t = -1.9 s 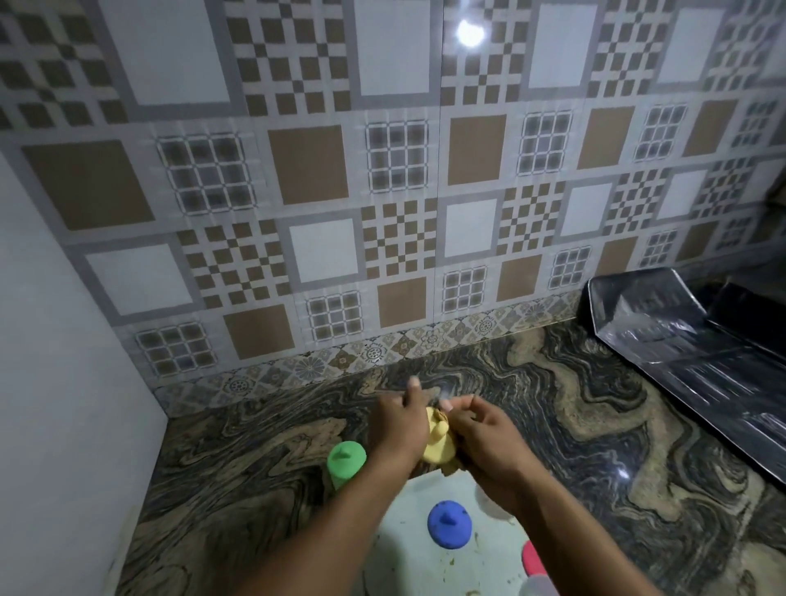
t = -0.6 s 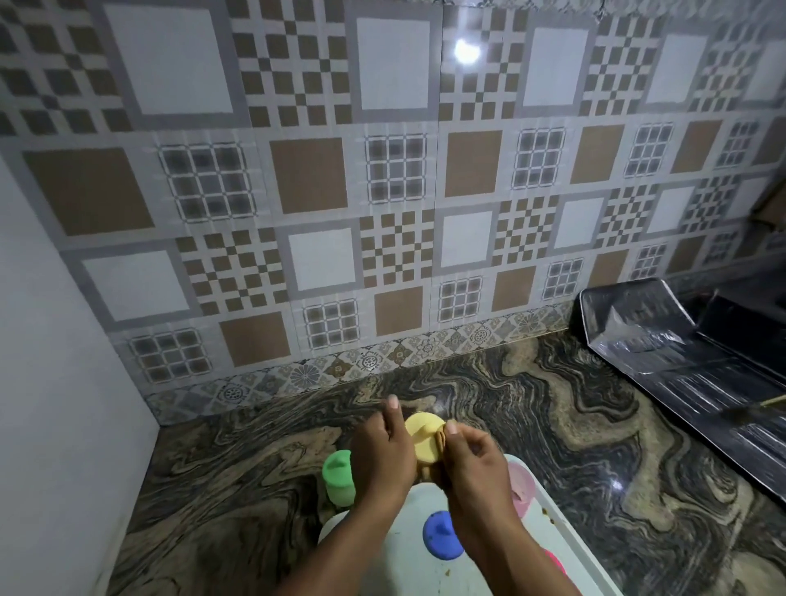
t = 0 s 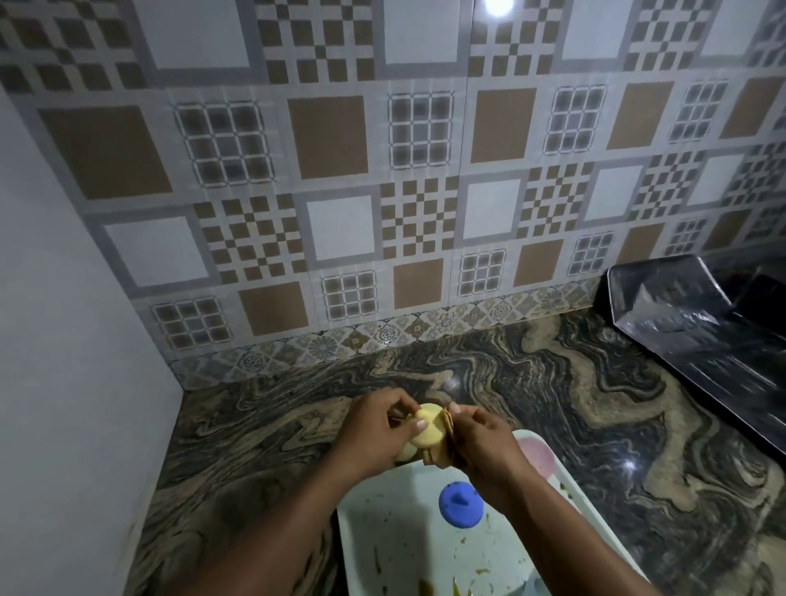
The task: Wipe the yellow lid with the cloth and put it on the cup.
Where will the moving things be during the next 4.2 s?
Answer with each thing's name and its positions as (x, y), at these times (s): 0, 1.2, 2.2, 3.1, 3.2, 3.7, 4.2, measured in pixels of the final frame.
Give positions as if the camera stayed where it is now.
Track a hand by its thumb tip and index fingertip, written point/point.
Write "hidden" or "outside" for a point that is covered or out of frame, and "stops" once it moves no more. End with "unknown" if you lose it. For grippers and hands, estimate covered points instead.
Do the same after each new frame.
yellow lid: (427, 425) (402, 412) (403, 408) (410, 410) (412, 411) (412, 412) (412, 425)
mustard-yellow cloth: (442, 447) (455, 437) (460, 441) (463, 443) (466, 444) (469, 446) (495, 451)
left hand: (424, 420)/(420, 413) (406, 421)/(399, 414) (417, 444)/(411, 405) (416, 444)/(416, 407) (416, 445)/(416, 408) (414, 450)/(413, 410) (444, 457)/(428, 388)
right hand: (453, 407)/(441, 427) (469, 398)/(459, 438) (470, 402)/(463, 434) (477, 404)/(453, 430) (479, 404)/(454, 427) (481, 406)/(463, 424) (499, 435)/(489, 434)

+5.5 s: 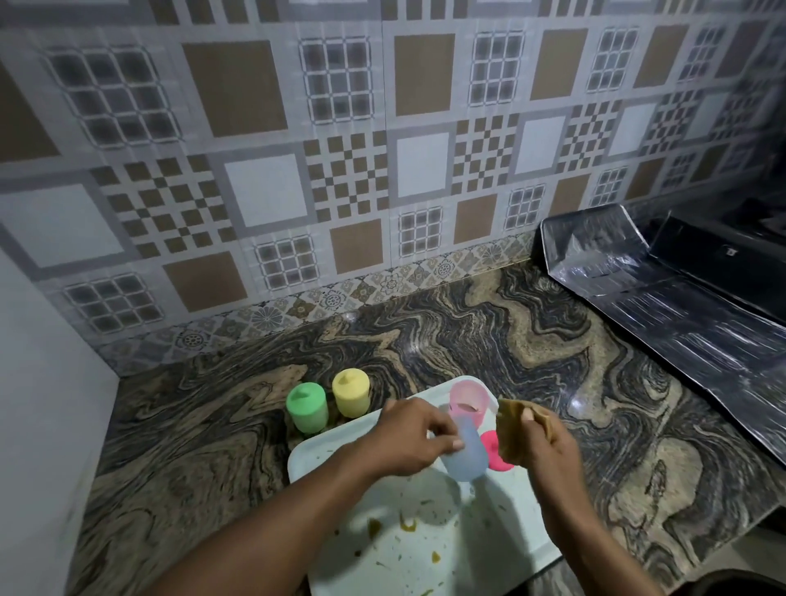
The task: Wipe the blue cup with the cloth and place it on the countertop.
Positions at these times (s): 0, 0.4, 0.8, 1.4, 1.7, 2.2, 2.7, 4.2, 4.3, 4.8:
mustard-yellow cloth: (516, 429) (476, 440) (461, 426) (433, 435) (442, 421) (437, 427) (428, 440) (464, 389) (466, 382) (443, 344)
translucent blue cup: (464, 450) (455, 426) (443, 413) (425, 404) (433, 400) (433, 396) (430, 405) (413, 356) (419, 364) (425, 368)
left hand: (466, 439)/(463, 441) (452, 398)/(464, 391) (448, 369)/(451, 379) (436, 370)/(442, 381) (453, 365)/(443, 374) (428, 362)/(432, 370) (422, 369)/(433, 377) (408, 366)/(396, 328) (416, 380)/(404, 335) (435, 388)/(422, 335)
right hand: (524, 411)/(507, 406) (482, 390)/(441, 402) (472, 370)/(437, 390) (456, 355)/(416, 379) (456, 347)/(422, 375) (459, 360)/(425, 372) (449, 370)/(414, 389) (465, 367)/(455, 396) (465, 350)/(448, 375) (452, 337)/(425, 347)

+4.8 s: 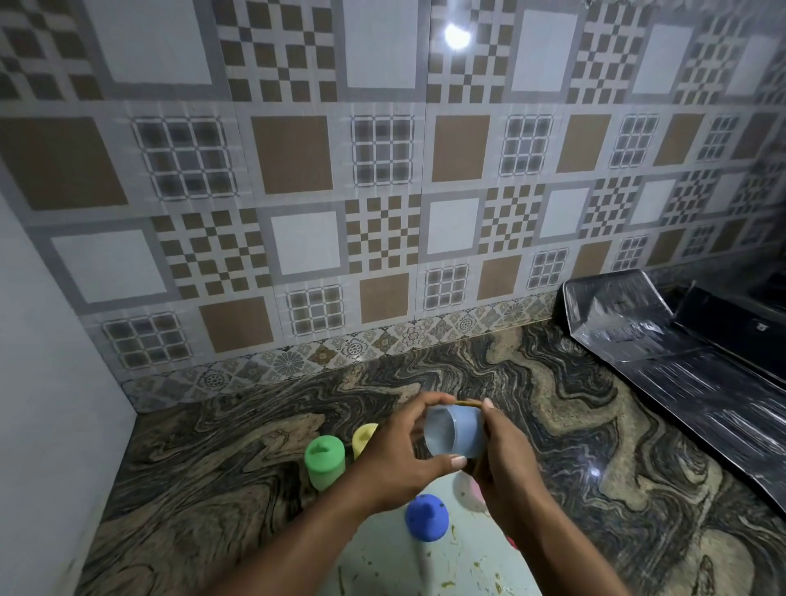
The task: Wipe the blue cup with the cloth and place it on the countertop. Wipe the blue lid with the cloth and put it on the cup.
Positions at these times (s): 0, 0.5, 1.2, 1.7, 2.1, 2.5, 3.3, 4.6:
mustard-yellow cloth: (474, 408) (471, 415) (468, 413) (471, 439) (473, 459) (475, 480) (494, 448) (457, 507)
translucent blue cup: (453, 431) (458, 448) (452, 444) (447, 436) (443, 435) (444, 448) (414, 420) (404, 416)
blue lid: (426, 517) (426, 517) (426, 517) (426, 517) (426, 517) (426, 517) (426, 517) (428, 491)
left hand: (468, 457)/(455, 399) (461, 473)/(458, 405) (456, 472)/(460, 412) (462, 465)/(449, 396) (458, 465)/(450, 396) (449, 478)/(452, 426) (422, 449)/(423, 410) (427, 484)/(424, 483)
right hand: (484, 402)/(455, 409) (490, 417)/(464, 415) (479, 421)/(458, 423) (480, 412)/(457, 414) (473, 418)/(452, 419) (472, 426)/(454, 435) (493, 437)/(477, 429) (465, 524)/(438, 481)

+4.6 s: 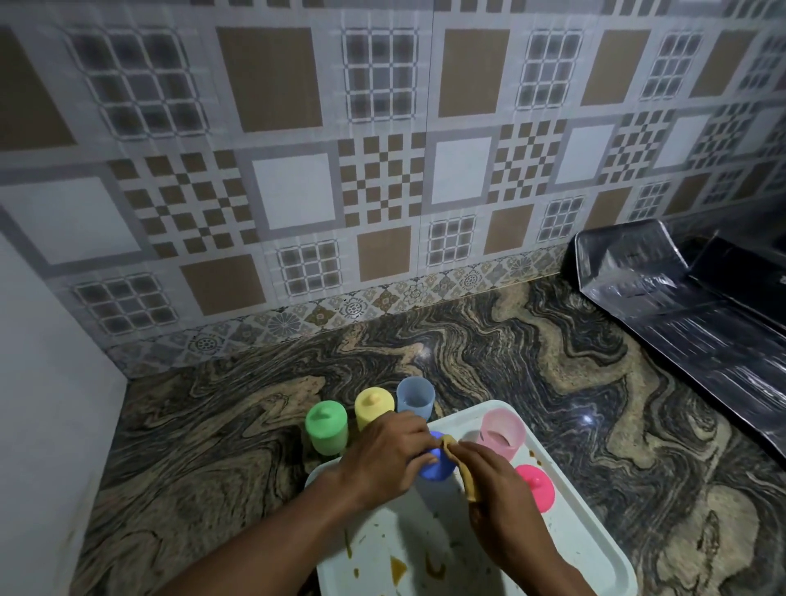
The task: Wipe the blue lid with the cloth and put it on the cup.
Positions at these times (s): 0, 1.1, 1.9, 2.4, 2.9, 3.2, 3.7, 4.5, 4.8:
mustard-yellow cloth: (465, 473) (466, 461) (472, 460) (472, 440) (481, 427) (475, 409) (479, 395) (477, 374) (476, 384)
blue lid: (436, 457) (451, 454) (449, 455) (452, 438) (462, 423) (462, 389) (464, 391) (460, 364) (458, 384)
left hand: (435, 451)/(431, 449) (444, 416)/(436, 428) (458, 377)/(435, 434) (446, 361)/(434, 414) (435, 344)/(449, 400) (404, 345)/(432, 375) (424, 345)/(451, 382) (410, 316)/(444, 361) (444, 318)/(448, 363)
right hand: (474, 489)/(446, 447) (451, 409)/(448, 426) (458, 417)/(456, 433) (467, 405)/(460, 422) (481, 379)/(465, 405) (482, 382)/(451, 392) (483, 370)/(456, 388) (478, 355)/(456, 361) (478, 353)/(466, 366)

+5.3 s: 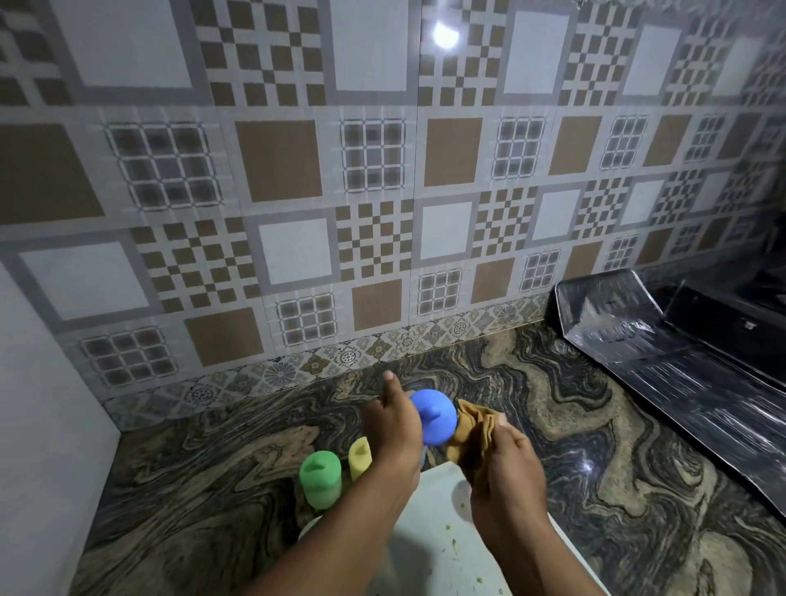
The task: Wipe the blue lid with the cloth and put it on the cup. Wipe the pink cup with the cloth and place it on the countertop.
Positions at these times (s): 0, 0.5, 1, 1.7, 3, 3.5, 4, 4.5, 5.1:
mustard-yellow cloth: (473, 434) (470, 456) (458, 491) (455, 491) (452, 501) (471, 511) (554, 498) (542, 481) (498, 532)
blue lid: (432, 417) (449, 445) (416, 459) (414, 434) stops
translucent pink cup: (495, 470) (495, 470) (495, 470) (495, 470) (495, 470) (495, 470) (501, 483) (499, 486) (506, 495)
left hand: (384, 371)/(408, 403) (450, 435)/(441, 426) (414, 454)/(408, 452) (413, 433)/(410, 429) (417, 437)/(409, 433) (420, 435)/(410, 421) (499, 491)/(499, 473) (503, 475)/(498, 477) (503, 465)/(503, 467)
right hand: (494, 416)/(471, 411) (477, 429)/(469, 435) (473, 472)/(448, 477) (463, 463)/(447, 480) (458, 463)/(428, 488) (457, 470)/(443, 489) (565, 477)/(540, 470) (553, 462)/(535, 453) (517, 462)/(482, 487)

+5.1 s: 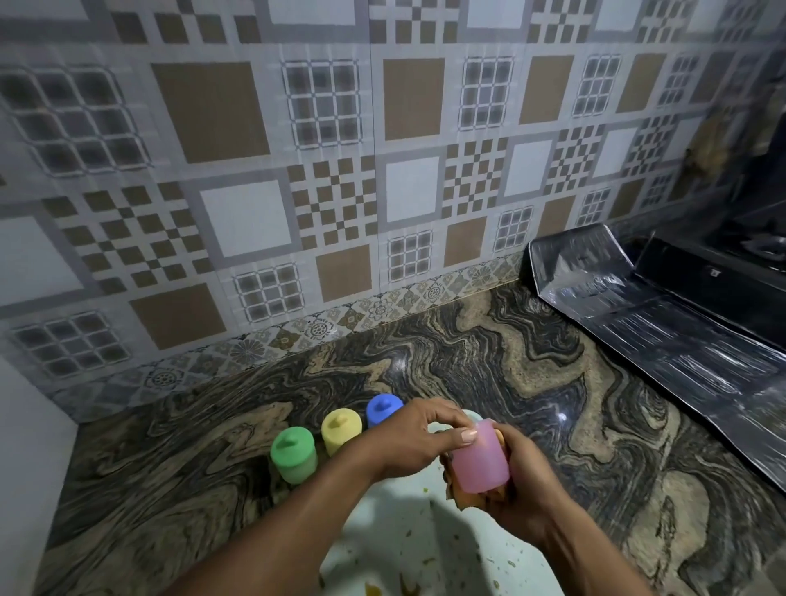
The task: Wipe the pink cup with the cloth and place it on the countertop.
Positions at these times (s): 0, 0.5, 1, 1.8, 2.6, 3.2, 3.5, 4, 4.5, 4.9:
mustard-yellow cloth: (470, 493) (467, 492) (462, 480) (462, 479) (488, 439) (467, 406) (457, 391) (464, 396) (455, 399) (456, 396)
translucent pink cup: (478, 457) (471, 451) (464, 442) (460, 438) (459, 411) (465, 424) (455, 420) (462, 430) (455, 430) (455, 427)
left hand: (474, 428)/(475, 430) (464, 421)/(472, 422) (473, 413)/(478, 420) (460, 411)/(467, 417) (477, 426)/(450, 371) (476, 448)/(470, 389) (469, 452)/(454, 385) (458, 458)/(467, 406) (458, 459)/(448, 392) (462, 454)/(450, 392)
right hand: (488, 424)/(454, 451) (474, 431)/(440, 443) (475, 424)/(440, 436) (458, 427)/(425, 439) (487, 395)/(466, 389) (488, 401)/(468, 392) (479, 397)/(458, 392) (477, 403)/(456, 400) (482, 402)/(457, 401) (482, 396)/(457, 398)

